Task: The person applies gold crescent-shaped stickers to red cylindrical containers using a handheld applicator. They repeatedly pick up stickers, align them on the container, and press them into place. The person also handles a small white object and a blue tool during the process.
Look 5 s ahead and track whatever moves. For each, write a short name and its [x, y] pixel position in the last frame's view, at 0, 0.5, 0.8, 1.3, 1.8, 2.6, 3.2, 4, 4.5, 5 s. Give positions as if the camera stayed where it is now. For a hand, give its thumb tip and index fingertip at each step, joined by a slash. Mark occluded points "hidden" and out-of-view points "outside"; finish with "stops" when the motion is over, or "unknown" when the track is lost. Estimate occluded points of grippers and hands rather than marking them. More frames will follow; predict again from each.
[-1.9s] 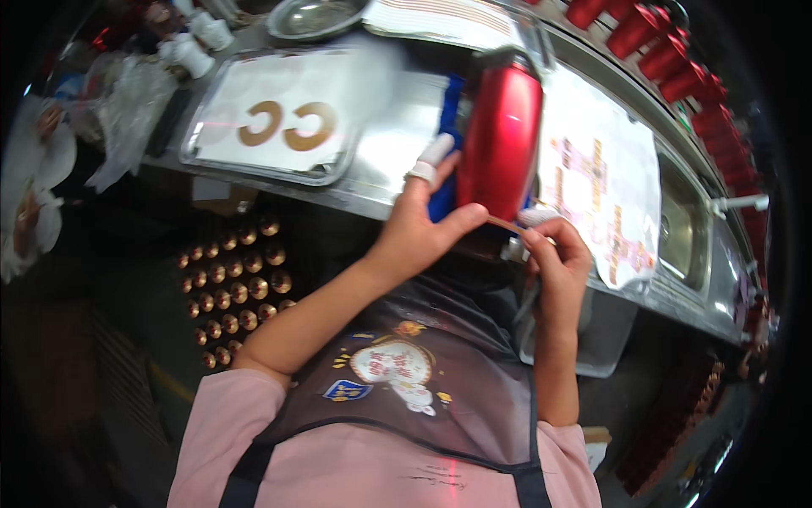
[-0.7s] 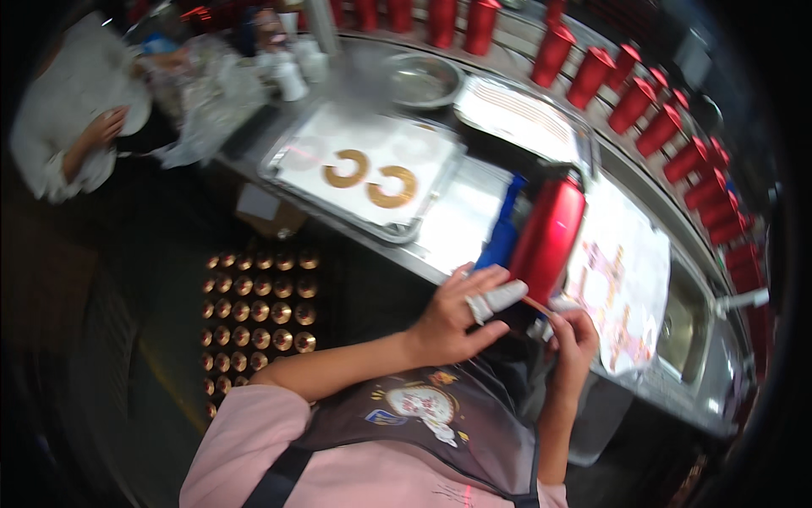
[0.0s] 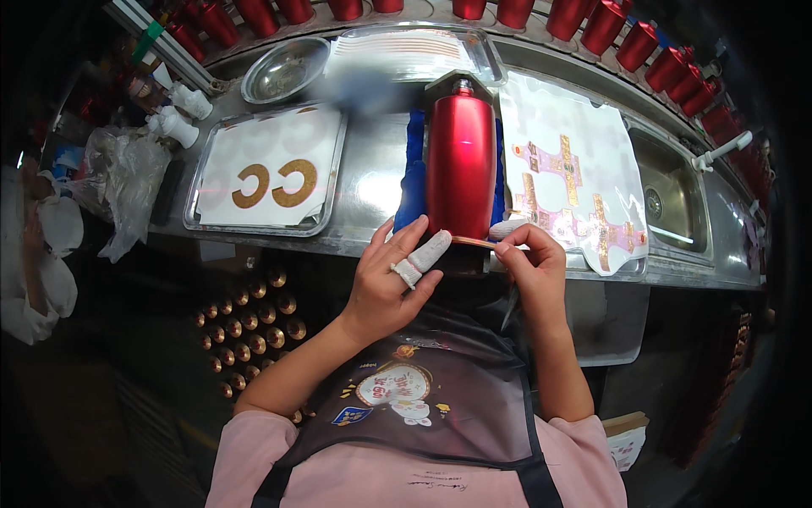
thin gold sticker strip: [472, 241] [474, 242] [479, 242] [464, 242] [469, 244] [490, 249] [470, 244] [474, 245] [474, 245] [483, 244]
left hand: [434, 274]/[439, 237] [432, 270]/[446, 236] [434, 264]/[461, 238] [449, 246]/[451, 192] [430, 269]/[435, 239] [459, 250]/[480, 222] [432, 272]/[436, 237] [463, 244]/[476, 203] [430, 268]/[446, 242] [466, 245]/[484, 215]

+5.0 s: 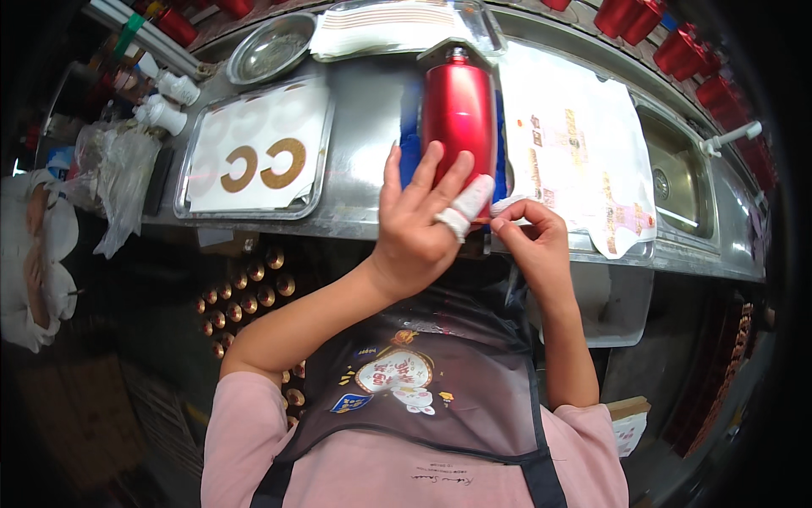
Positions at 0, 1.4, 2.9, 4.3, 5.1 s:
thin gold sticker strip: [482, 220] [473, 221] [462, 221] [463, 224] [476, 221]
left hand: [464, 221]/[482, 187] [449, 223]/[469, 183] [428, 247]/[425, 206] [421, 250]/[422, 213] [433, 238]/[465, 218]

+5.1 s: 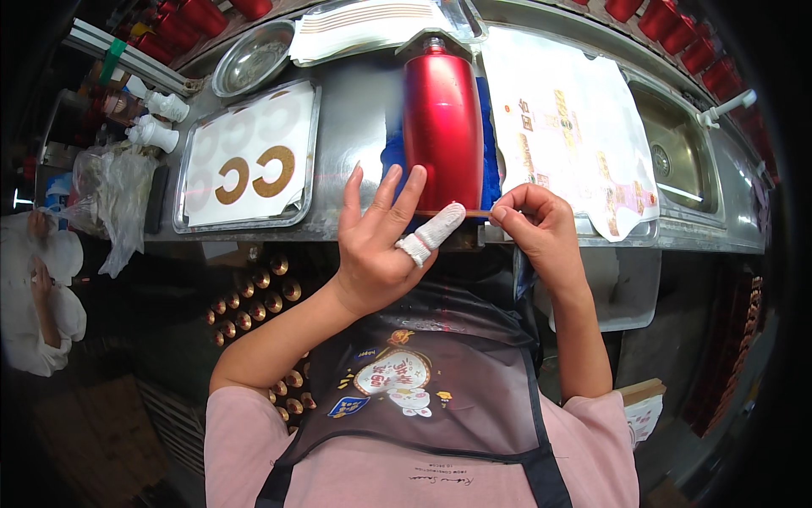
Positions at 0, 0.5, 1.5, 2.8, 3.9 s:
thin gold sticker strip: [467, 212] [454, 213] [473, 211] [495, 195] [462, 211]
left hand: [424, 233]/[455, 210] [433, 225]/[427, 175] [424, 235]/[445, 206] [445, 234]/[457, 200] [409, 238]/[431, 212]
right hand: [496, 209]/[497, 214] [491, 202]/[481, 214] [500, 213]/[503, 218] [507, 197]/[508, 204] [491, 209]/[494, 215]

